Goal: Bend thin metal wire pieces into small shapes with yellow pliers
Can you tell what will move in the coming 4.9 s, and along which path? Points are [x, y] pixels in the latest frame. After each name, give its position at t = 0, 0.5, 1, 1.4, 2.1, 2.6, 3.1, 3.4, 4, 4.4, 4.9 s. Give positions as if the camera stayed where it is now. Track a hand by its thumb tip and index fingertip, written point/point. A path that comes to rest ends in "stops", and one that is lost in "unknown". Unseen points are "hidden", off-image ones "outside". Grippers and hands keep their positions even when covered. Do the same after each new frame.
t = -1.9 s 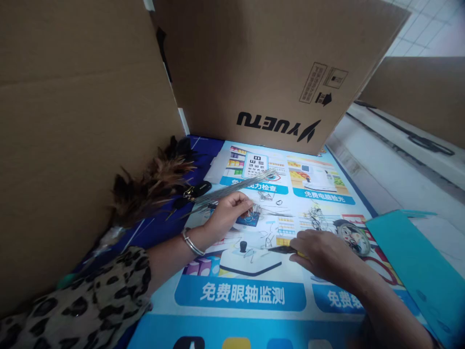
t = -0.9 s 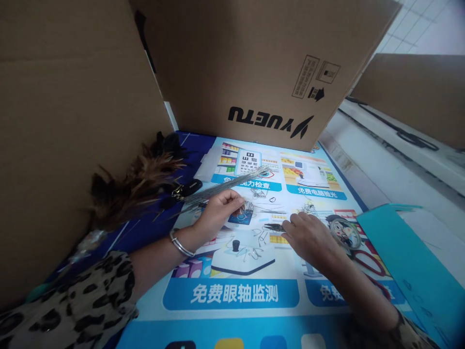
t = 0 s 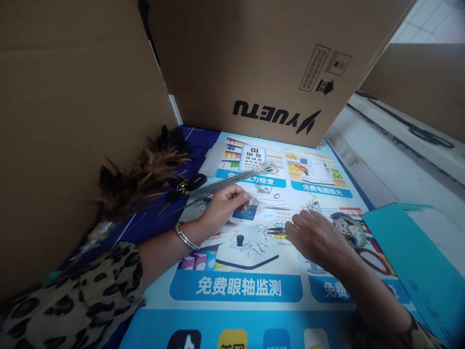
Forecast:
yellow-handled pliers: [281, 231] [278, 238] [278, 232] [277, 242] [274, 237] [253, 241] [254, 240] [258, 241] [280, 219] [276, 222] [273, 221]
bunch of small bent wire pieces: [249, 204] [249, 204] [249, 204] [249, 203] [250, 203] [249, 203] [250, 203] [249, 204] [254, 215] stops
left hand: [248, 195]/[246, 201] [248, 195]/[246, 201] [249, 195]/[246, 201] [249, 195]/[246, 201] [249, 196]/[246, 201] [249, 194]/[246, 201] [249, 195]/[247, 201] [248, 194]/[246, 201] [258, 207]/[257, 206] [259, 211]/[260, 213] [258, 211]/[258, 213]
right hand: [292, 232]/[295, 236] [287, 245]/[292, 243] [287, 234]/[291, 236] [285, 246]/[291, 245] [282, 244]/[284, 241] [260, 244]/[263, 243] [262, 243]/[264, 243] [263, 245]/[266, 244] [276, 222]/[274, 221] [272, 225]/[270, 223] [270, 226]/[270, 233]

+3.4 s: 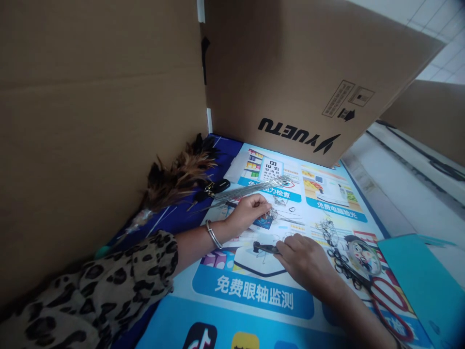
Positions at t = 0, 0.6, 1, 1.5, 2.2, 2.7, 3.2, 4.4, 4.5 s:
yellow-handled pliers: [274, 250] [297, 232] [293, 234] [291, 233] [302, 225] [294, 233] stops
bunch of small bent wire pieces: [270, 213] [274, 225] [276, 228] [276, 228] [275, 227] [276, 233] [274, 237] [272, 228] [273, 228]
left hand: [271, 205]/[268, 210] [279, 218]/[277, 217] [280, 222]/[280, 223] [279, 221]/[277, 223] [279, 216]/[275, 223] [281, 223]/[276, 228] [279, 228]/[275, 231] [279, 216]/[276, 222] [280, 215]/[276, 222]
right hand: [279, 255]/[281, 254] [293, 235]/[290, 233] [289, 237]/[287, 235] [288, 237]/[287, 244] [300, 231]/[295, 228] [293, 238]/[288, 238] [289, 241]/[288, 243] [292, 238]/[291, 236] [292, 238]/[291, 236]

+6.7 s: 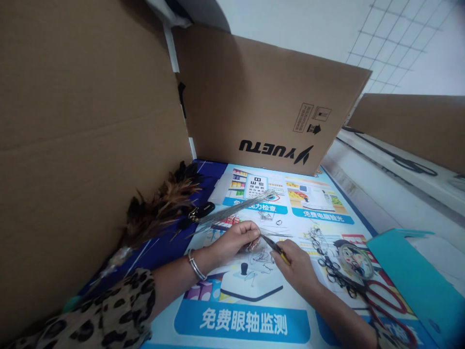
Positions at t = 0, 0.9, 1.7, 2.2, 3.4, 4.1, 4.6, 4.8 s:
bunch of small bent wire pieces: [255, 246] [259, 246] [262, 247] [262, 247] [264, 249] stops
left hand: [260, 232]/[257, 240] [260, 236]/[259, 239] [262, 242]/[261, 243] stops

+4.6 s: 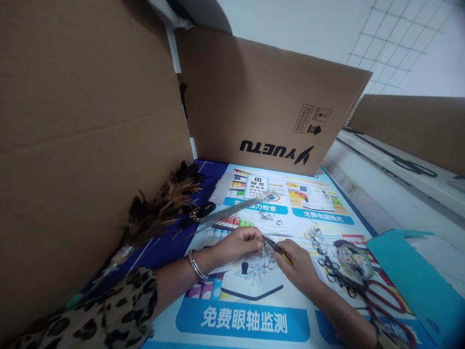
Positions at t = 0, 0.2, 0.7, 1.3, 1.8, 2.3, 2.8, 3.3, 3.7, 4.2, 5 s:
left hand: [264, 245]/[261, 246] [263, 245]/[261, 247] [264, 244]/[261, 246] [263, 244]/[262, 247] [262, 241]/[263, 246] [261, 242]/[261, 249] [263, 244]/[262, 249] [263, 243]/[262, 246] [260, 240]/[259, 242] [256, 239]/[257, 243] [254, 240]/[255, 246]

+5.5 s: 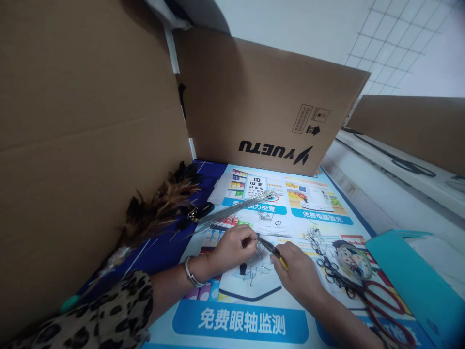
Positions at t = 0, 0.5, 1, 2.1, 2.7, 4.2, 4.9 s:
right hand: [276, 257]/[276, 256] [276, 256]/[277, 256] [275, 258]/[275, 257] [274, 256]/[277, 261] [273, 258]/[277, 265] [277, 257]/[277, 256] [280, 254]/[279, 249]

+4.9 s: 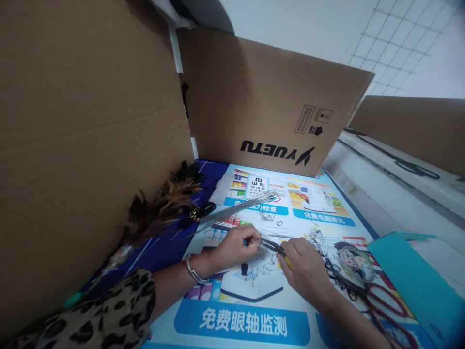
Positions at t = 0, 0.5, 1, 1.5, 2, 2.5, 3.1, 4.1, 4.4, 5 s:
right hand: [282, 255]/[281, 250] [281, 256]/[280, 252] [278, 256]/[279, 259] [278, 258]/[278, 253] [279, 258]/[279, 254] [279, 258]/[279, 255] [280, 258]/[280, 255] [276, 260]/[276, 263] [277, 259]/[277, 253] [278, 261]/[279, 255]

